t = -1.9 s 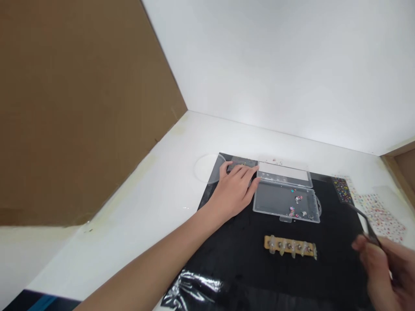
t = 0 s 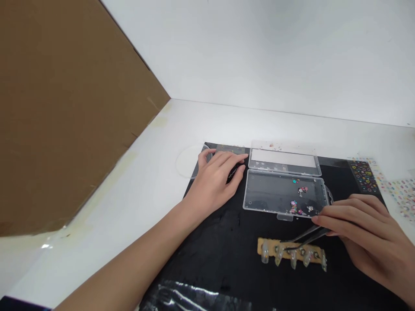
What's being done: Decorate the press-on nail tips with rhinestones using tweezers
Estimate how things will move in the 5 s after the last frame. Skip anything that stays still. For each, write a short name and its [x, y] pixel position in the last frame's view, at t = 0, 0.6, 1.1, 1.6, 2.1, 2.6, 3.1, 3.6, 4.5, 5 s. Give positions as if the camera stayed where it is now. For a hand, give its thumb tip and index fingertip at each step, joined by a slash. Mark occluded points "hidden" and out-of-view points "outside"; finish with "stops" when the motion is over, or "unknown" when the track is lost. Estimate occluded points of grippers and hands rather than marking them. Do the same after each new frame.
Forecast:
curved metal tweezers: [313, 232] [314, 234] [314, 234] [316, 234] [315, 235] [315, 236] [327, 227] [316, 236] [316, 240] [318, 241]
right hand: [339, 225]/[312, 222] [340, 224]/[316, 226] [339, 225]/[315, 227] [341, 224]/[318, 225] [342, 225]/[318, 226] [342, 224]/[318, 229] [353, 222]/[329, 220] [345, 228]/[319, 229] [345, 236]/[314, 232] [347, 235]/[316, 233]

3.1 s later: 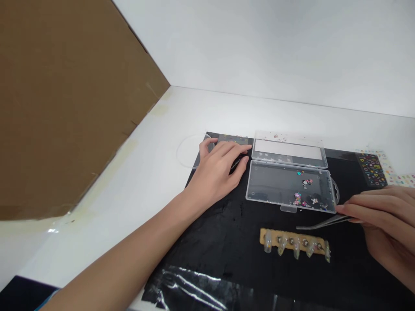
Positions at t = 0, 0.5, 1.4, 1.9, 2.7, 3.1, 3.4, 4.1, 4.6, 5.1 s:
curved metal tweezers: [332, 220] [320, 229] [320, 233] [322, 233] [336, 197] [333, 198] [337, 199] [337, 201] [337, 201] [333, 201]
right hand: [359, 216]/[335, 213] [351, 222]/[324, 221] [351, 230]/[318, 225] [352, 229]/[321, 226] [349, 202]/[335, 186] [346, 205]/[329, 193] [354, 205]/[336, 193] [365, 205]/[339, 200] [362, 203]/[337, 197] [356, 203]/[331, 197]

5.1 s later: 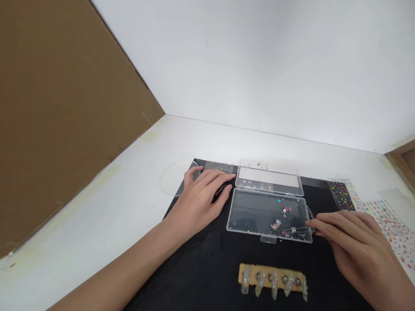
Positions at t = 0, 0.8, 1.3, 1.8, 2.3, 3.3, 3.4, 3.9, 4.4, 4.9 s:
curved metal tweezers: [309, 229] [309, 229] [310, 228] [309, 229] [309, 229] [323, 210] [321, 210] [315, 206] [306, 211] [295, 215]
left hand: [227, 183]/[235, 178] [227, 184]/[235, 178] [227, 183]/[235, 177] [228, 183]/[235, 177] [227, 183]/[235, 177] [227, 182]/[235, 177] [227, 183]/[235, 178] [227, 184]/[236, 179] [227, 185]/[237, 180] [229, 188]/[243, 182]
right hand: [329, 230]/[307, 225] [330, 229]/[308, 226] [331, 230]/[309, 225] [329, 230]/[309, 226] [333, 231]/[310, 227] [334, 219]/[321, 208] [332, 215]/[318, 206] [327, 212]/[314, 203] [326, 217]/[311, 210] [311, 219]/[295, 212]

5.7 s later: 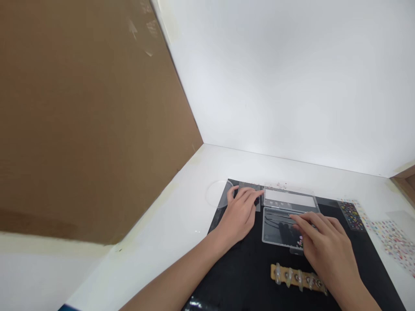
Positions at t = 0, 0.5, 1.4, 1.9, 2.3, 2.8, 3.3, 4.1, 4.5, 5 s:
curved metal tweezers: [290, 222] [291, 219] [296, 230] [292, 226] [292, 226] [293, 225] [292, 227] [291, 227] [292, 229] [292, 224]
right hand: [302, 222]/[291, 217] [301, 220]/[291, 215] [309, 234]/[296, 226] [307, 229]/[291, 223] [308, 229]/[291, 224] [309, 229]/[294, 223] [308, 230]/[292, 225] [306, 228]/[292, 226] [307, 229]/[293, 227] [307, 226]/[292, 223]

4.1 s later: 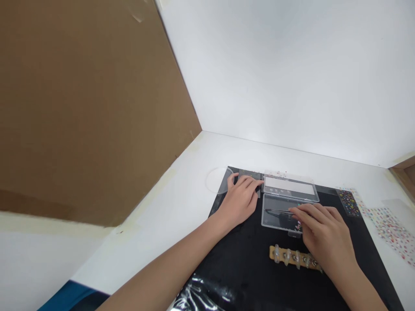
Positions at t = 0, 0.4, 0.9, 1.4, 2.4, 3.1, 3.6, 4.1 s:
curved metal tweezers: [289, 213] [290, 214] [291, 209] [283, 206] [280, 206] [280, 206] stops
right hand: [304, 213]/[290, 212] [305, 214]/[291, 212] [305, 212]/[290, 209] [298, 208]/[287, 209] stops

